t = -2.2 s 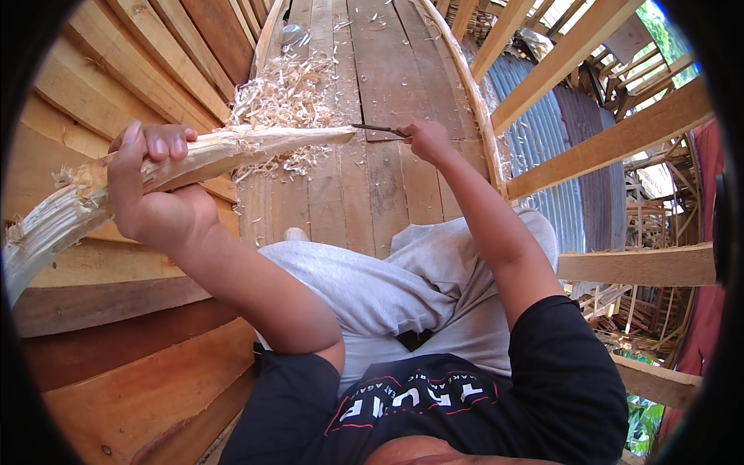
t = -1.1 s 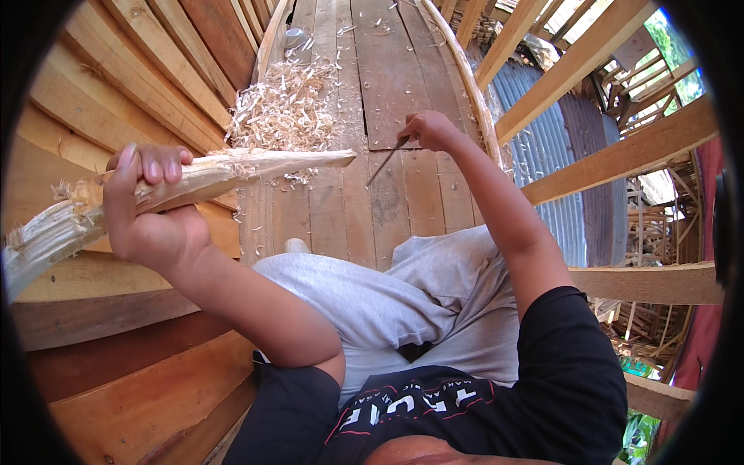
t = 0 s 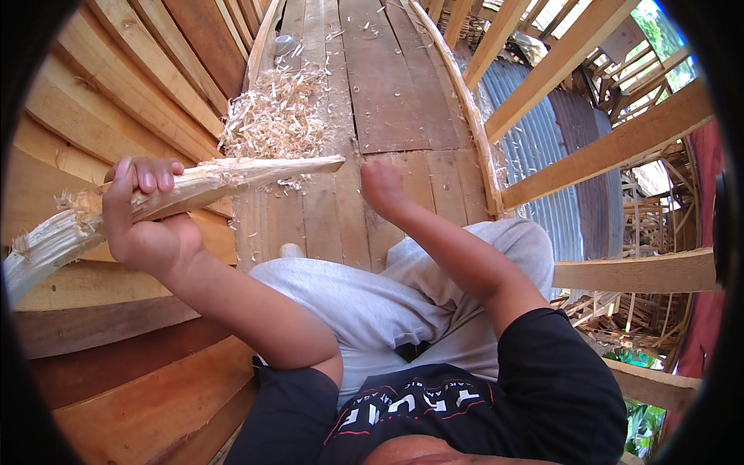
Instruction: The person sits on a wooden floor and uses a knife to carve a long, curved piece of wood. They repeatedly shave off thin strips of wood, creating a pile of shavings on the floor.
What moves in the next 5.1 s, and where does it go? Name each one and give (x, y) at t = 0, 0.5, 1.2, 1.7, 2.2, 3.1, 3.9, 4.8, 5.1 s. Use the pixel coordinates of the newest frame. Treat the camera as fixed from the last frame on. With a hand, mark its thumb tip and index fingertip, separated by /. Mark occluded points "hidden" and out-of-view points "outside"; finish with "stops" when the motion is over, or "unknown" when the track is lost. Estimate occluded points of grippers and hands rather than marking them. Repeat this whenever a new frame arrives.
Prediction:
knife with dark handle: (365, 145) (355, 175) (372, 163) (371, 151) hidden hidden (353, 138) (399, 136) (399, 136)
left hand: (118, 169)/(129, 170) (119, 171)/(128, 169) (120, 165)/(132, 175) (117, 173)/(128, 168) (116, 174)/(128, 177) (123, 165)/(136, 165) (124, 163)/(135, 179) (127, 164)/(139, 167) (134, 159)/(143, 161)
right hand: (370, 176)/(368, 178) (359, 193)/(363, 190) (368, 154)/(370, 153) (377, 158)/(386, 157) (370, 119)/(368, 115) (354, 117)/(356, 118) (361, 116)/(358, 116) (352, 169)/(344, 163) (362, 167)/(357, 168)

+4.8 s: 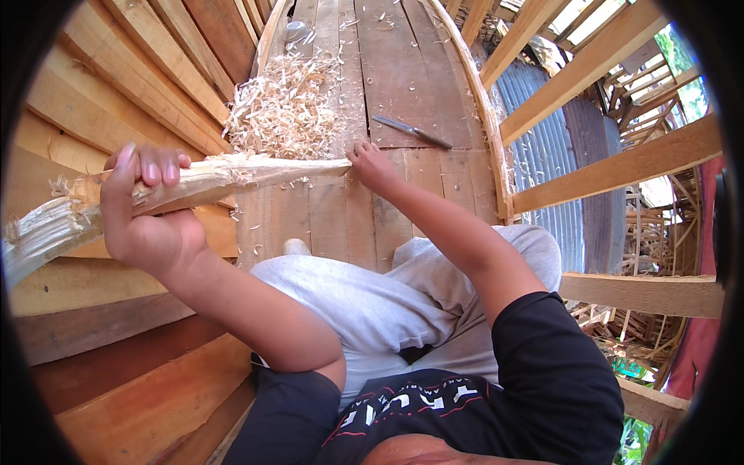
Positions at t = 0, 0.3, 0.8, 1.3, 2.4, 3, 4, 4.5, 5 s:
right hand: (361, 163)/(353, 156) (371, 161)/(366, 161) (328, 81)/(320, 72) (369, 191)/(368, 188) (359, 154)/(352, 152) (353, 160)/(338, 137) (367, 187)/(368, 183) (360, 183)/(356, 179) (358, 167)/(347, 149)

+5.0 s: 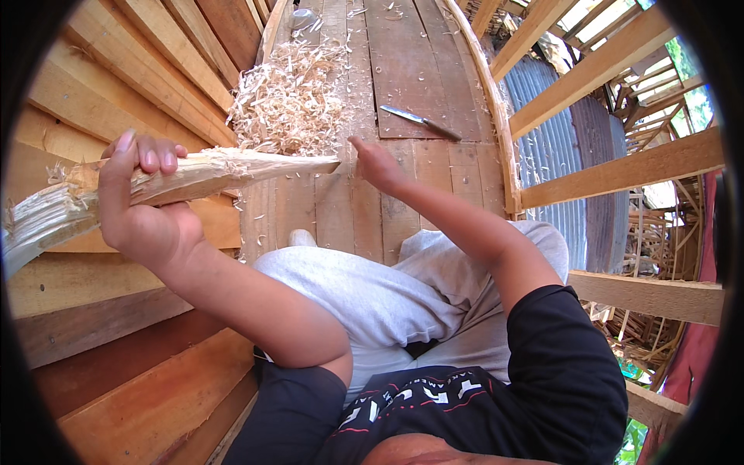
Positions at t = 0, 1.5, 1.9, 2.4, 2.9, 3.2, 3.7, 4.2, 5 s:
long curved peeled wooden stick: (169, 181) (175, 175) (175, 174) (171, 177) (159, 189) (157, 190) (156, 189) (152, 189) (182, 138)
knife with dark handle: (421, 122) (421, 122) (421, 122) (421, 122) (421, 122) (421, 122) (421, 122) (421, 122) (440, 121)
left hand: (120, 143)/(131, 142) (123, 140)/(136, 139) (126, 137)/(137, 143) (123, 144)/(135, 145) (105, 161)/(117, 168) (102, 165)/(116, 170) (101, 165)/(115, 177) (95, 165)/(110, 178) (189, 99)/(197, 106)
right hand: (366, 157)/(355, 139) (376, 189)/(361, 156) (375, 163)/(360, 126) (388, 223)/(352, 209) (375, 233)/(342, 218) (347, 175)/(335, 147) (335, 229)/(314, 213) (329, 225)/(310, 219) (450, 138)/(450, 133)

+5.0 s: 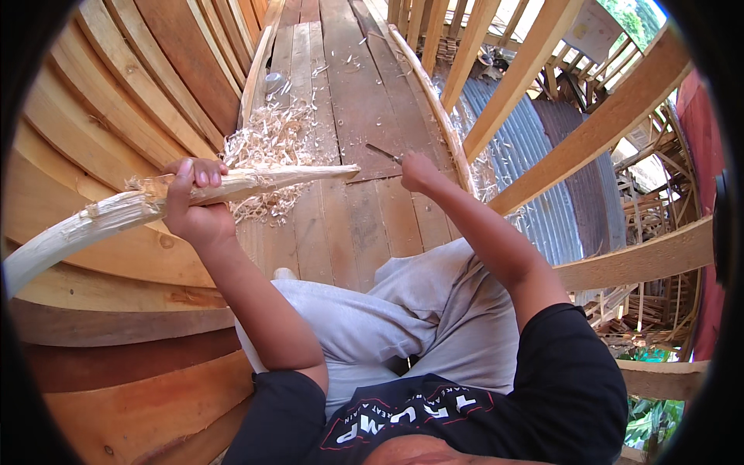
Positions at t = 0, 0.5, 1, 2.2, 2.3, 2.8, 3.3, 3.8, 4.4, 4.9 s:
long curved peeled wooden stick: (180, 193) (207, 179) (244, 176) (257, 162) (255, 164) (248, 164) (248, 168) (250, 173) (248, 169) (239, 174)
knife with dark handle: (395, 159) (384, 163) (363, 167) (361, 172) (342, 170) (351, 172) (354, 169) (351, 171) (357, 172) (349, 171)
left hand: (183, 168)/(188, 172) (258, 152)/(254, 156) (281, 175)/(274, 166) (282, 155)/(271, 153) (286, 158)/(271, 155) (272, 158)/(260, 156) (275, 163)/(262, 160) (281, 170)/(267, 165) (277, 165)/(264, 161) (268, 166)/(258, 166)
right hand: (407, 173)/(408, 168) (384, 177)/(390, 175) (362, 187)/(368, 189) (363, 170)/(363, 192) (356, 169)/(356, 191) (357, 170)/(356, 190) (358, 167)/(358, 189) (352, 170)/(355, 193) (361, 168)/(360, 188) (354, 170)/(354, 188)

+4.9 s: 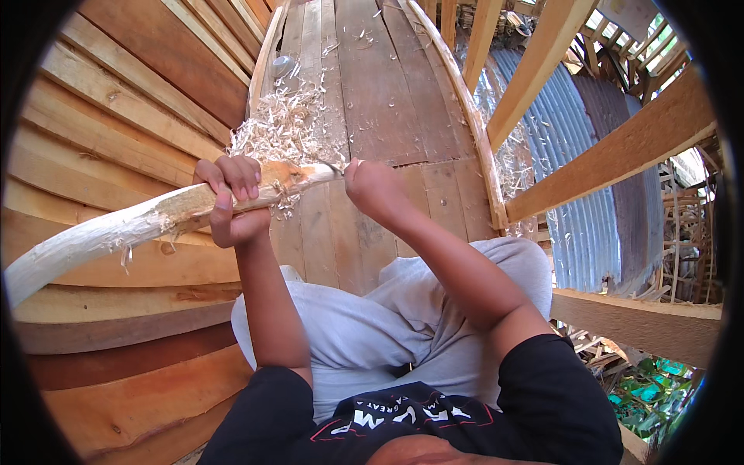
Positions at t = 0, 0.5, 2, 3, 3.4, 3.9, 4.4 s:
knife with dark handle: (338, 171) (361, 169) (345, 170) (333, 173) (330, 171) (367, 172) (385, 169)
left hand: (223, 192)/(220, 188) (236, 194)/(230, 186) (232, 201)/(226, 189) (236, 215)/(225, 191) (234, 215)/(224, 192) (234, 210)/(223, 190) (237, 195)/(220, 169)
right hand: (354, 164)/(359, 181) (374, 159)/(377, 178) (361, 162)/(366, 185) (357, 164)/(364, 183) (357, 163)/(364, 184) (378, 158)/(391, 177) (393, 146)/(395, 166)

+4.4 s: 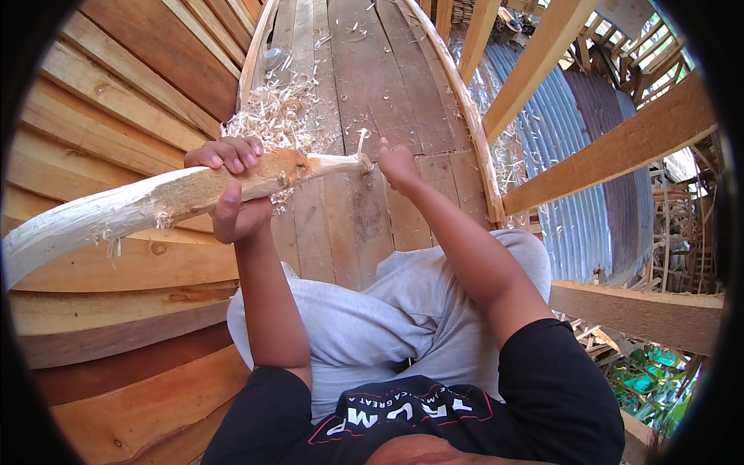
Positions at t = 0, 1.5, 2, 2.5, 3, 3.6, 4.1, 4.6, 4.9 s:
long curved peeled wooden stick: (200, 189) (201, 195) (193, 186) (206, 179) (213, 176) (213, 189) (209, 187) (217, 187) (217, 184)
knife with dark handle: (377, 163) (364, 106) (359, 148) (358, 148) (370, 154) (358, 159) (361, 152) (376, 156) (394, 157)
left hand: (233, 191)/(213, 163) (192, 198)/(188, 189) (211, 171)/(198, 166) (260, 155)/(229, 150) (211, 156)/(221, 154) (212, 170)/(221, 171) (212, 165)/(221, 168) (229, 165)/(239, 170) (217, 162)/(229, 167)
right hand: (386, 140)/(387, 159) (387, 103)/(380, 116) (363, 159)/(368, 160) (361, 160)/(364, 165) (377, 143)/(382, 162) (370, 155)/(374, 170) (377, 156)/(372, 176) (382, 156)/(386, 164) (400, 159)/(404, 169)

